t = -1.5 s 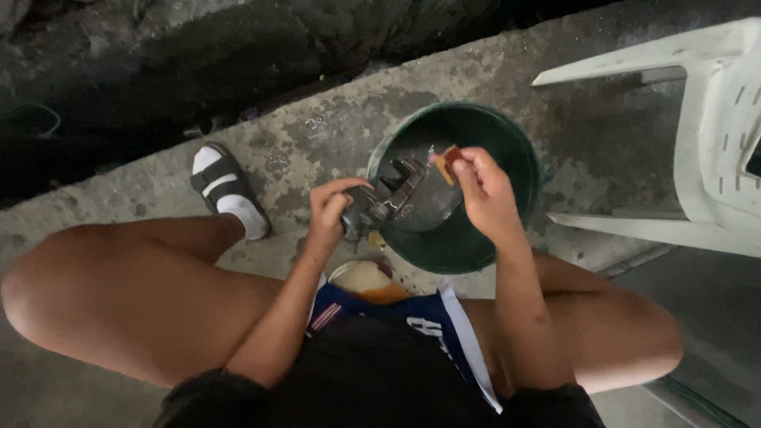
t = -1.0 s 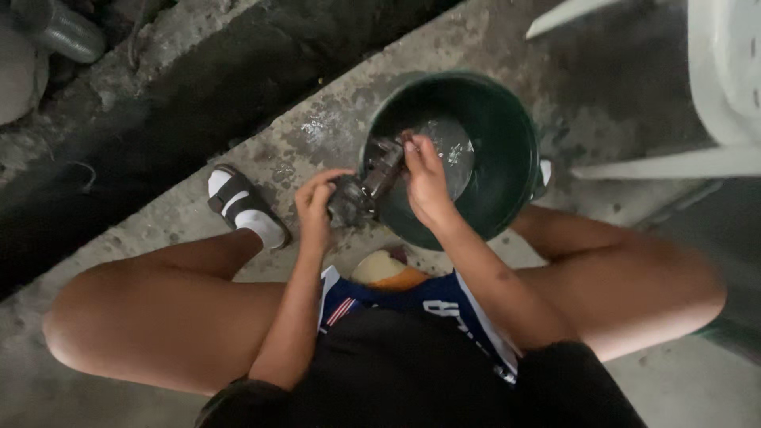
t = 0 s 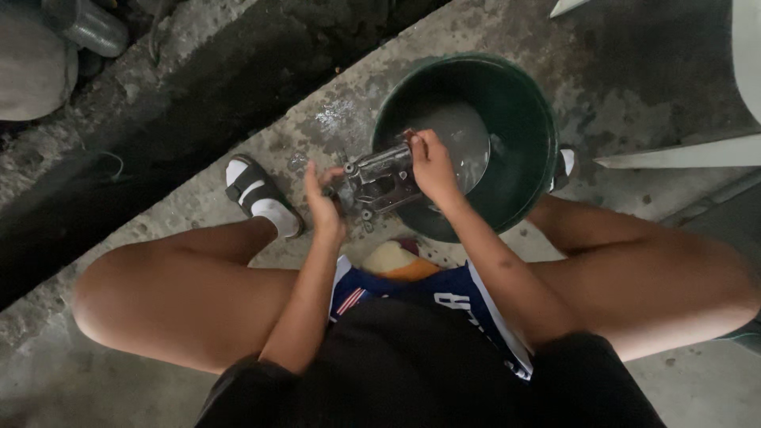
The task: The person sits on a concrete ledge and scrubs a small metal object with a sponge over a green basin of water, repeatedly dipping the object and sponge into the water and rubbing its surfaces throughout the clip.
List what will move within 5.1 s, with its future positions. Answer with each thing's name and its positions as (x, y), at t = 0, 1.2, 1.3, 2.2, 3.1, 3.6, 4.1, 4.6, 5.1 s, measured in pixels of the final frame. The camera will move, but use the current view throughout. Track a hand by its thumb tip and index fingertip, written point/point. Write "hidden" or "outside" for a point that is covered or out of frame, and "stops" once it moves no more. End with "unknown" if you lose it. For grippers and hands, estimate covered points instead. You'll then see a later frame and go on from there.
small yellow and brown scrub pad: (409, 136) (442, 163) (446, 160) hidden hidden hidden hidden hidden (368, 175)
left hand: (310, 168)/(340, 172) (360, 168)/(350, 180) (363, 168)/(350, 176) (366, 176)/(351, 175) (366, 175)/(350, 174) (362, 180)/(352, 176) stops
right hand: (415, 138)/(412, 141) (443, 175)/(447, 150) (440, 172)/(446, 153) (412, 193)/(393, 166) (412, 199)/(390, 167) (403, 197)/(384, 164) (410, 198)/(403, 155) (408, 211)/(397, 162) (392, 218)/(382, 167)

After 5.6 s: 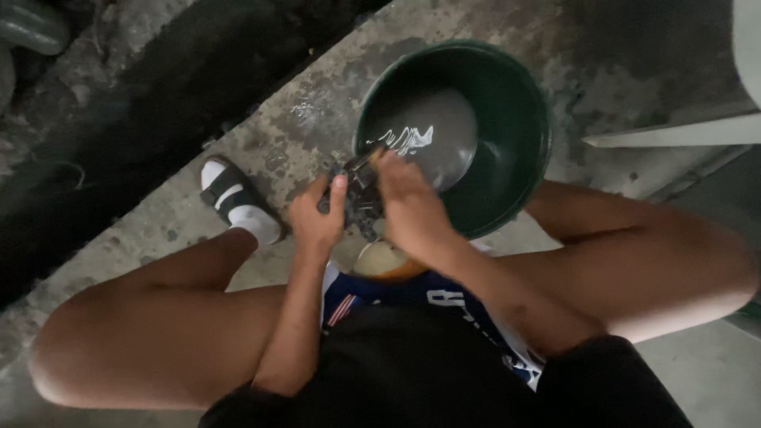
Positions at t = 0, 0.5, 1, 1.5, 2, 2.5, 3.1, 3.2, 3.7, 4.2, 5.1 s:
dark metal bracket part: (361, 188) (362, 190) (354, 194) (370, 184) (371, 181) (370, 185) (367, 186) (367, 184) (363, 181) (364, 165) (360, 172)
small yellow and brown scrub pad: (377, 156) (379, 153) (359, 171) (401, 152) (395, 168) (387, 190) (393, 186) (379, 203) (388, 170) (395, 169) (430, 156)
left hand: (342, 179)/(327, 177) (338, 179)/(328, 179) (333, 179)/(329, 186) (342, 178)/(328, 173) (345, 175)/(331, 174) (344, 178)/(327, 173) (339, 177)/(332, 178) (336, 177)/(331, 183) (338, 177)/(325, 171) (340, 152)/(323, 152) (332, 155)/(324, 154)
right hand: (396, 209)/(385, 166) (393, 204)/(385, 155) (385, 211)/(376, 165) (401, 150)/(394, 145) (394, 168)/(388, 162) (399, 202)/(389, 179) (400, 218)/(390, 203) (398, 221)/(385, 209) (395, 192)/(385, 175) (406, 177)/(398, 165) (442, 156)/(439, 146)

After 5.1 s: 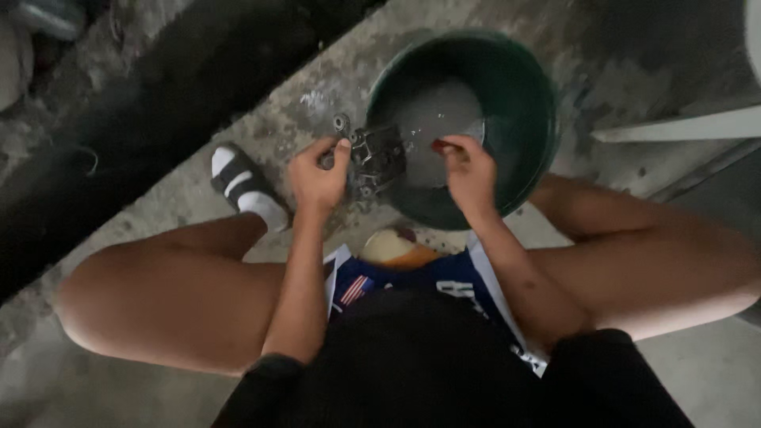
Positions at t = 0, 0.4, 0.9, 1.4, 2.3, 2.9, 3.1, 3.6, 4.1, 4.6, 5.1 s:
dark metal bracket part: (370, 160) (367, 153) (382, 156) (386, 158) (386, 161) (381, 160) (381, 162) (381, 162) (377, 165) stops
small yellow and brown scrub pad: (440, 146) (518, 128) (491, 114) (469, 103) (423, 135) (417, 147) (415, 152) (418, 148) (404, 162) (390, 175) hidden
green plastic basin: (460, 130) (460, 134) (459, 91) stops
left hand: (343, 143)/(335, 142) (341, 132)/(326, 130) (346, 152)/(334, 149) (359, 150)/(352, 162) (355, 153)/(351, 172) (353, 152)/(348, 162) (354, 152)/(350, 171) (351, 156)/(348, 177) (349, 155)/(344, 177) (349, 156)/(348, 170) (348, 157)/(344, 179)
right hand: (452, 146)/(449, 137) (526, 138)/(527, 126) (542, 26)/(539, 17) (470, 99)/(460, 92) (435, 149)/(426, 131) (425, 178)/(417, 155) (425, 190)/(412, 165) (425, 188)/(412, 165) (415, 192)/(400, 169) stops

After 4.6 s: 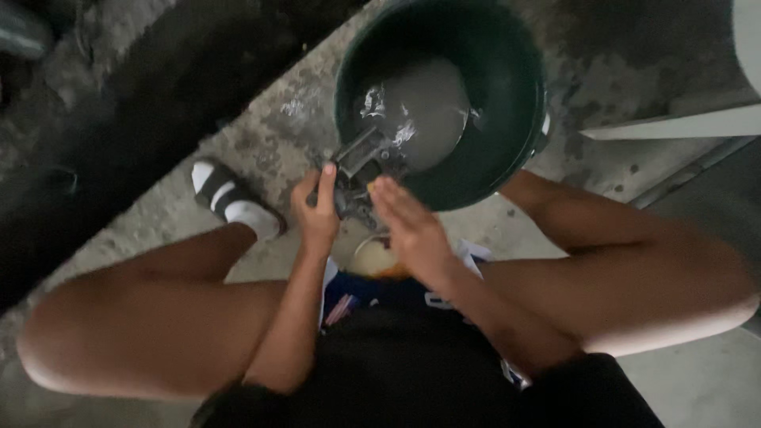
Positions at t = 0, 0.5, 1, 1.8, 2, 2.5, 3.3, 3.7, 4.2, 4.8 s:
small yellow and brown scrub pad: (373, 185) hidden hidden (398, 154) hidden hidden hidden hidden hidden (380, 173)
right hand: (400, 205)/(385, 181) (405, 204)/(387, 182) (406, 204)/(391, 174) (408, 201)/(393, 168) (405, 202)/(389, 167) (396, 205)/(385, 174) (393, 206)/(381, 178) (392, 211)/(379, 177) (391, 210)/(382, 175) (361, 225)/(390, 167)

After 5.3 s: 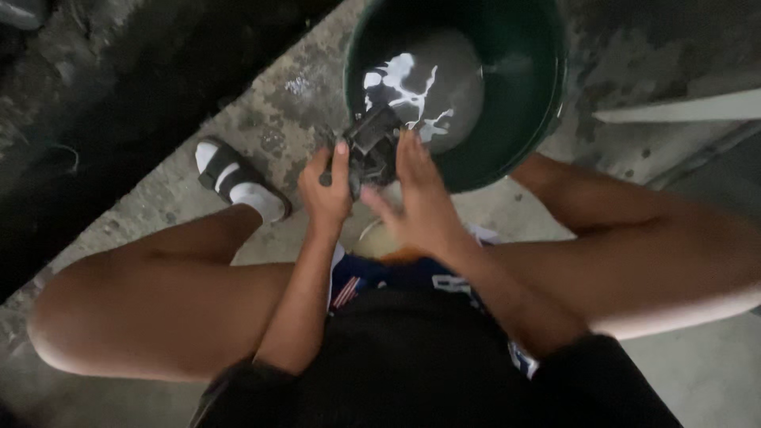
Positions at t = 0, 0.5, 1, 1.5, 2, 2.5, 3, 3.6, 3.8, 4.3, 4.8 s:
small yellow and brown scrub pad: hidden hidden hidden hidden (403, 120) hidden hidden hidden (414, 135) (441, 121) (431, 133)
left hand: (342, 145)/(337, 166) (344, 143)/(336, 150) (347, 144)/(331, 145) (347, 144)/(344, 154) (347, 142)/(342, 153) (345, 143)/(341, 152) (344, 141)/(344, 158) stops
right hand: (366, 195)/(405, 137) (397, 172)/(405, 127) (399, 164)/(405, 124) (402, 157)/(404, 121) (397, 162)/(405, 119) (401, 158)/(406, 122) (399, 159)/(403, 121) (400, 154)/(404, 117) (416, 153)/(413, 134) (458, 127)/(450, 106) (435, 126)/(436, 111)

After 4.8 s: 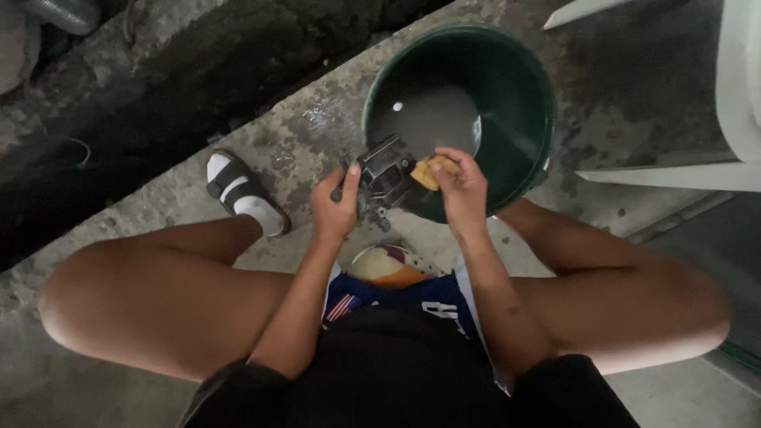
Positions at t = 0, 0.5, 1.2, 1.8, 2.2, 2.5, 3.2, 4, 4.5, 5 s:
small yellow and brown scrub pad: (432, 172) (406, 163) (409, 152) (432, 155) (438, 182) hidden hidden (432, 149) (409, 163) hidden
left hand: (354, 168)/(349, 187) (353, 168)/(350, 183) (352, 167)/(347, 187) (353, 168)/(349, 184) (351, 168)/(346, 184) (343, 170)/(346, 178) (344, 168)/(332, 167) (350, 167)/(346, 175) (352, 169)/(348, 185) (353, 168)/(343, 189)
right hand: (436, 167)/(437, 154) (418, 173)/(412, 151) (418, 162)/(417, 147) (431, 162)/(428, 153) (437, 181)/(427, 179) (409, 313)/(424, 320) (419, 334)/(422, 321) (431, 165)/(427, 145) (430, 192)/(408, 158) (432, 184)/(408, 157)

